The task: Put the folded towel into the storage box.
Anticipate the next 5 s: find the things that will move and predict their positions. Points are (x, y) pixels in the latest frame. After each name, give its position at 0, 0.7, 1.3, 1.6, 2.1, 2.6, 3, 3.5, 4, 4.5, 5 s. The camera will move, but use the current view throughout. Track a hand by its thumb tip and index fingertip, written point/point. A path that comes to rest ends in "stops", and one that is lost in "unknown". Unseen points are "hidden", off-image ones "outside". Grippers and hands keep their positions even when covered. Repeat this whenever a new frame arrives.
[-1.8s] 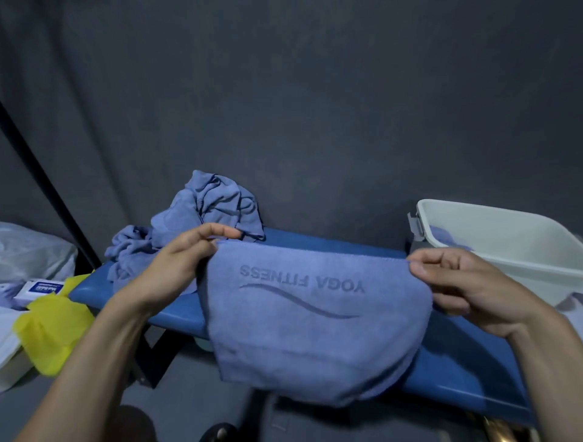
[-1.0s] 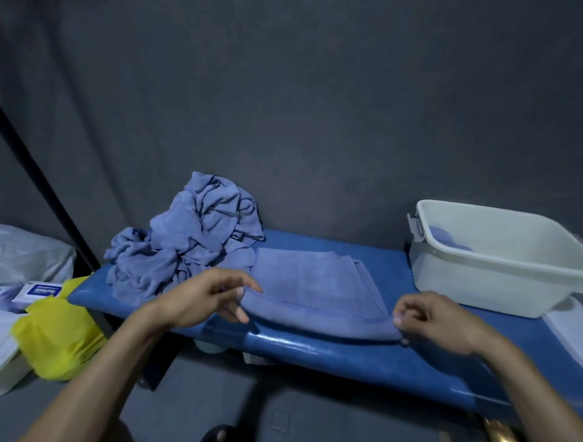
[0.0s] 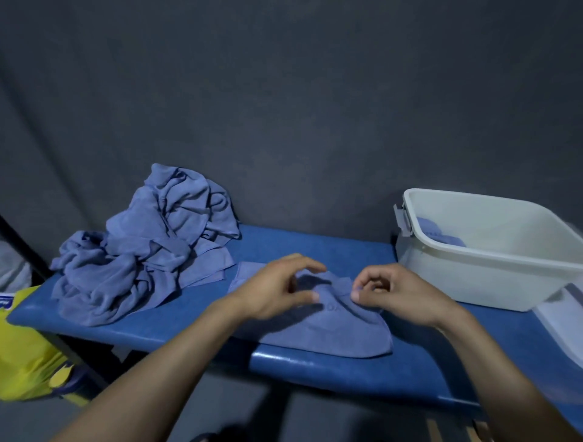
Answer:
blue Yoga Fitness towel: (314, 314) (306, 311) (308, 312) (308, 312) (306, 312) (306, 312) (309, 314) (305, 311) (307, 300) stops
left hand: (317, 297)/(323, 273) (336, 318)/(338, 309) (337, 318)/(341, 311) (341, 305)/(339, 306) (344, 302)/(335, 309) (343, 297)/(336, 305) (279, 276)/(282, 269) (248, 277)/(244, 279) (249, 255)/(248, 266) (245, 260)/(247, 262) (243, 263)/(243, 267)
right hand: (351, 296)/(356, 298) (348, 286)/(343, 279) (377, 272)/(368, 269) (379, 277)/(369, 278) (382, 284)/(371, 273) (346, 263)/(345, 287) (356, 295)/(355, 295) (361, 294)/(365, 298) (361, 269)/(374, 282) (353, 276)/(357, 274) (355, 267)/(370, 274)

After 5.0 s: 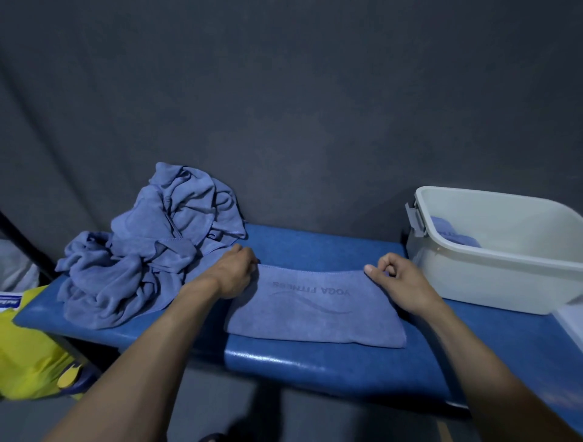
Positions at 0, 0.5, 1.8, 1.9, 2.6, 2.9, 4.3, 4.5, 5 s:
blue Yoga Fitness towel: (315, 305) (305, 303) (319, 207) (320, 195) (313, 294) (316, 297) stops
left hand: (249, 264)/(249, 269) (296, 247)/(300, 249) (259, 144)/(264, 140) (259, 157)/(265, 150) (298, 333)/(303, 310) (303, 279)/(302, 268) (321, 265)/(314, 238) (323, 280)/(321, 251) (293, 385)/(306, 341)
right hand: (365, 268)/(380, 276) (316, 260)/(319, 232) (386, 158)/(381, 161) (380, 175)/(377, 174) (337, 338)/(355, 337) (329, 319)/(345, 315) (321, 284)/(327, 249) (320, 290)/(326, 259) (313, 362)/(314, 307)

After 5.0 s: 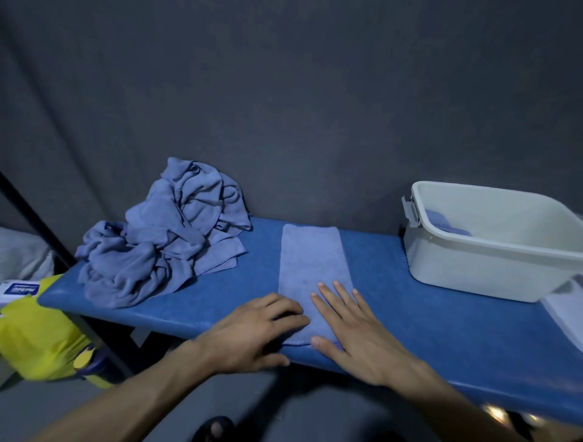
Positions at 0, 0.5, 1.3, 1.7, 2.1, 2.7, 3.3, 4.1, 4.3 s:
blue Yoga Fitness towel: (313, 284) (311, 285) (313, 275) (313, 274) (314, 271) (315, 281) (313, 279) (315, 278) (314, 274)
left hand: (293, 359)/(306, 320) (286, 332)/(293, 321) (284, 283)/(276, 292) (288, 290)/(292, 289) (282, 298)/(291, 287) (281, 281)/(274, 286) (287, 300)/(294, 284) (284, 270)/(277, 277) (285, 260)/(275, 269)
right hand: (313, 338)/(314, 290) (345, 343)/(327, 322) (348, 287)/(357, 298) (347, 297)/(331, 295) (345, 309)/(333, 291) (341, 282)/(362, 303) (334, 290)/(333, 289) (346, 268)/(339, 281) (345, 259)/(353, 276)

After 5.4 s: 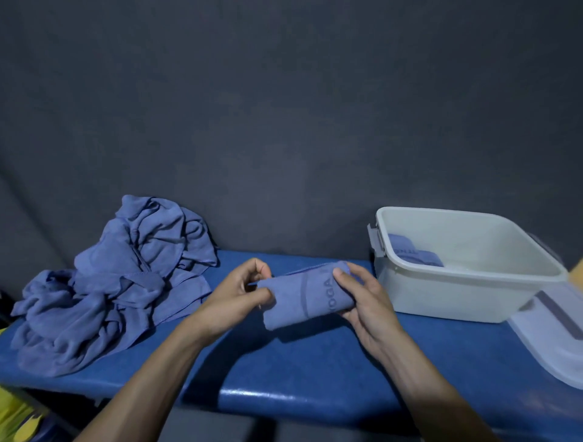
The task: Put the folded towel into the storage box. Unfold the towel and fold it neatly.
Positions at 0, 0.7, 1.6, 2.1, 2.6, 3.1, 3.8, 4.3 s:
blue Yoga Fitness towel: (306, 295) (373, 252) (470, 253) (469, 270) (463, 267) (465, 265) (452, 261) (452, 261)
left hand: (268, 300)/(268, 288) (355, 247)/(367, 258) (429, 242)/(432, 240) (425, 255)/(421, 260) (425, 259)/(422, 262) (427, 252)/(429, 255) (215, 288)/(213, 276) (144, 281)/(140, 279)
right hand: (332, 273)/(333, 268) (375, 247)/(367, 242) (462, 244)/(466, 257) (470, 269)/(474, 276) (458, 269)/(466, 256) (473, 287)/(449, 267) (287, 292)/(278, 265) (235, 324)/(231, 298)

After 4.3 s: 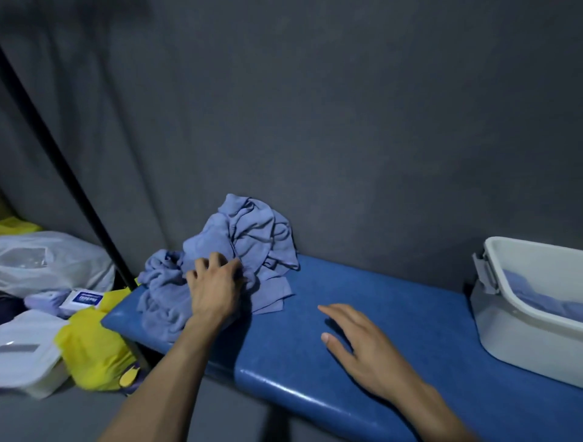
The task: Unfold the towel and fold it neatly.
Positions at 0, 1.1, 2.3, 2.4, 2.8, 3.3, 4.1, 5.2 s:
blue Yoga Fitness towel: (211, 255) (372, 347) (380, 378) (383, 406) (366, 362) (357, 341) (391, 425) (389, 370)
left hand: (239, 274)/(236, 271) (345, 290)/(339, 295) (292, 257)/(316, 252) (348, 302)/(361, 301) (307, 258)/(285, 274) (287, 240)/(275, 262) (371, 313)/(376, 315) (296, 264)/(299, 266)
right hand: (325, 334)/(320, 306) (393, 313)/(392, 309) (415, 303)/(421, 315) (383, 317)/(392, 330) (447, 305)/(458, 315) (473, 292)/(471, 297) (387, 314)/(384, 278) (500, 316)/(492, 299)

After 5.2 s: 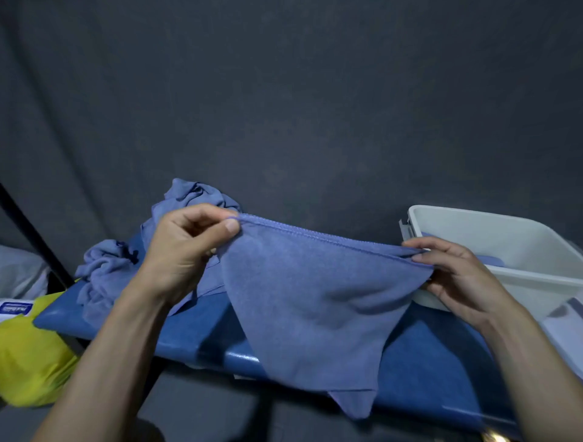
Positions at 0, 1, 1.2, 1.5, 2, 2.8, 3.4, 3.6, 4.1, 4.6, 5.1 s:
blue Yoga Fitness towel: (319, 305) (321, 338) (321, 333) (334, 318) (338, 316) (328, 301) (330, 296) (339, 290) (324, 321) (324, 244) (309, 315)
left hand: (237, 227)/(239, 228) (312, 268)/(308, 258) (316, 272)/(309, 272) (306, 287)/(280, 295) (276, 295)/(242, 300) (244, 242)/(216, 259) (230, 239)/(216, 243) (228, 241)/(230, 224) (220, 218)/(228, 208) (222, 245)/(232, 231) (218, 368)/(226, 364)
right hand: (412, 262)/(405, 247) (319, 253)/(317, 260) (326, 240)/(321, 244) (386, 207)/(382, 207) (411, 207)/(410, 207) (418, 228)/(410, 224) (422, 230)/(414, 232) (437, 224)/(414, 222) (415, 224)/(406, 229) (406, 254)/(406, 255) (399, 373)/(391, 365)

